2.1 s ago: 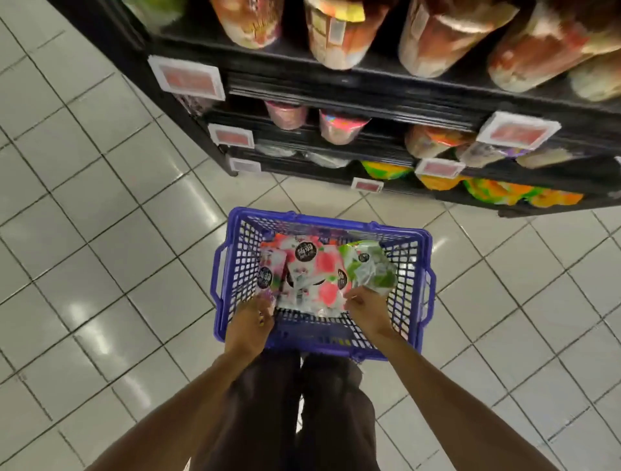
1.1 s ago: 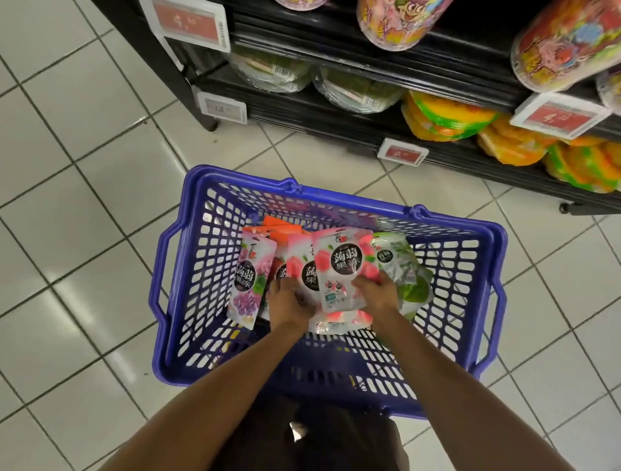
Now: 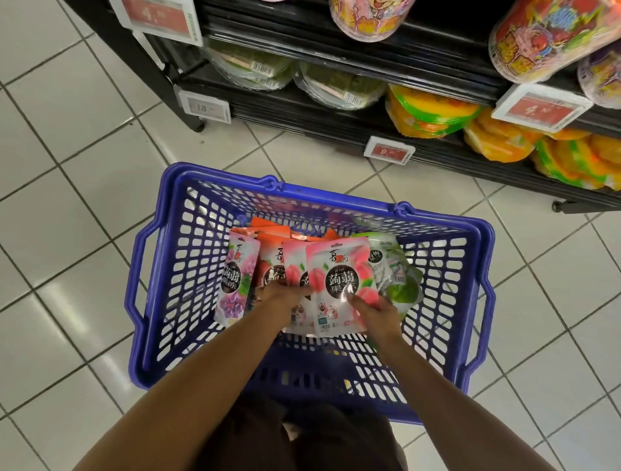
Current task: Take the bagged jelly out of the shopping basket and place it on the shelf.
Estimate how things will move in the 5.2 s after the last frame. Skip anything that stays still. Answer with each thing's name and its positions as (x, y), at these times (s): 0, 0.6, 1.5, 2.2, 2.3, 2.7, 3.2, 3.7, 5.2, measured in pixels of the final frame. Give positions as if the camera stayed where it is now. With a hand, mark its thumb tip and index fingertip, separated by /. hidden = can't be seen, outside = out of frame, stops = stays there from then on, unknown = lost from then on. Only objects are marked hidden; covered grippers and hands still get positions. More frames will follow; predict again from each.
pink peach jelly pouch: (341, 286) (413, 303) hidden hidden hidden hidden hidden hidden hidden
left hand: (318, 289)/(293, 287) (299, 276)/(302, 277) unknown
right hand: (343, 294)/(352, 298) (400, 358)/(397, 331) unknown

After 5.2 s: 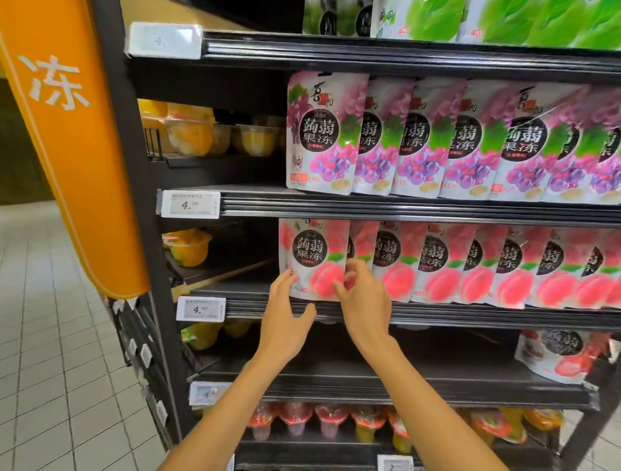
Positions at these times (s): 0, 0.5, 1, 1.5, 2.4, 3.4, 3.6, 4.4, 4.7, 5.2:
green plum jelly pouch: hidden hidden hidden hidden hidden outside outside outside outside (281, 458)
left hand: (310, 303)/(297, 272) (311, 306)/(299, 271) (304, 324)/(312, 304) outside outside outside outside outside outside outside
right hand: (335, 278)/(343, 265) (332, 280)/(339, 263) (336, 306)/(339, 293) outside outside outside outside outside outside outside

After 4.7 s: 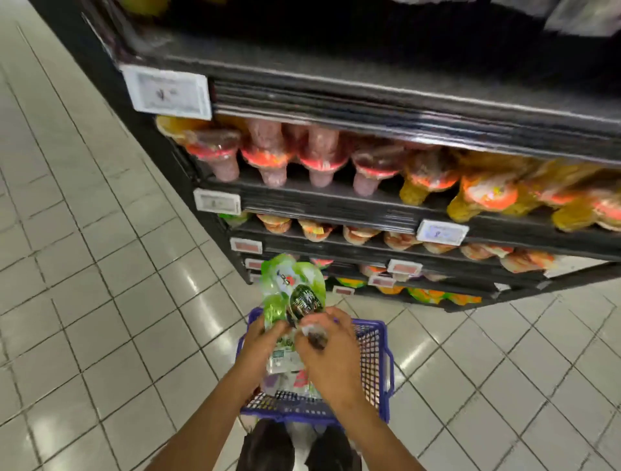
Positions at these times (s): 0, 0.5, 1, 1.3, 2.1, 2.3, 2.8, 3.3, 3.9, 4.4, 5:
green plum jelly pouch: (296, 306) (170, 247) hidden hidden hidden hidden hidden hidden hidden hidden hidden
green plum jelly pouch: (275, 316) (295, 204) (204, 147) hidden hidden hidden hidden hidden hidden hidden hidden
left hand: (289, 329)/(297, 319) (210, 240)/(240, 236) (172, 168)/(176, 146) unknown
right hand: (294, 332)/(297, 322) (227, 272)/(287, 231) (394, 142)/(428, 94) unknown

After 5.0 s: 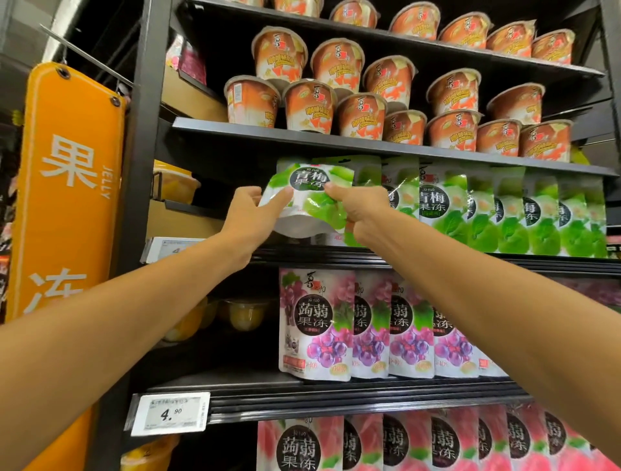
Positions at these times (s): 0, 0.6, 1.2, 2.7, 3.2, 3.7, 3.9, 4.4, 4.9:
left hand: (292, 188)/(277, 193) (313, 240)/(313, 228) (311, 245)/(312, 235) unknown
right hand: (318, 187)/(336, 196) (330, 203)/(348, 202) (344, 218)/(350, 207) unknown

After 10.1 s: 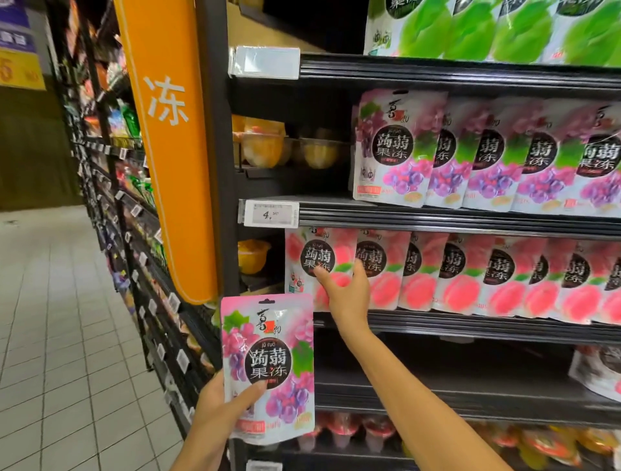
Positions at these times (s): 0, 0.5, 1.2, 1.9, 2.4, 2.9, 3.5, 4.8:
purple grape jelly pouch: (269, 367) (264, 353) (291, 334) (352, 156) (356, 147) (366, 144) hidden hidden
left hand: (265, 388)/(257, 363) (261, 373)/(255, 352) (290, 353)/(283, 330) (340, 179)/(313, 146) (354, 188)/(346, 148) (360, 188)/(360, 163) (360, 399)/(366, 391) outside
right hand: (314, 265)/(340, 267) (330, 291)/(359, 275) (318, 320)/(315, 322) (358, 160)/(373, 153) (380, 145)/(387, 138) (395, 174)/(400, 158) (410, 407)/(405, 405) outside

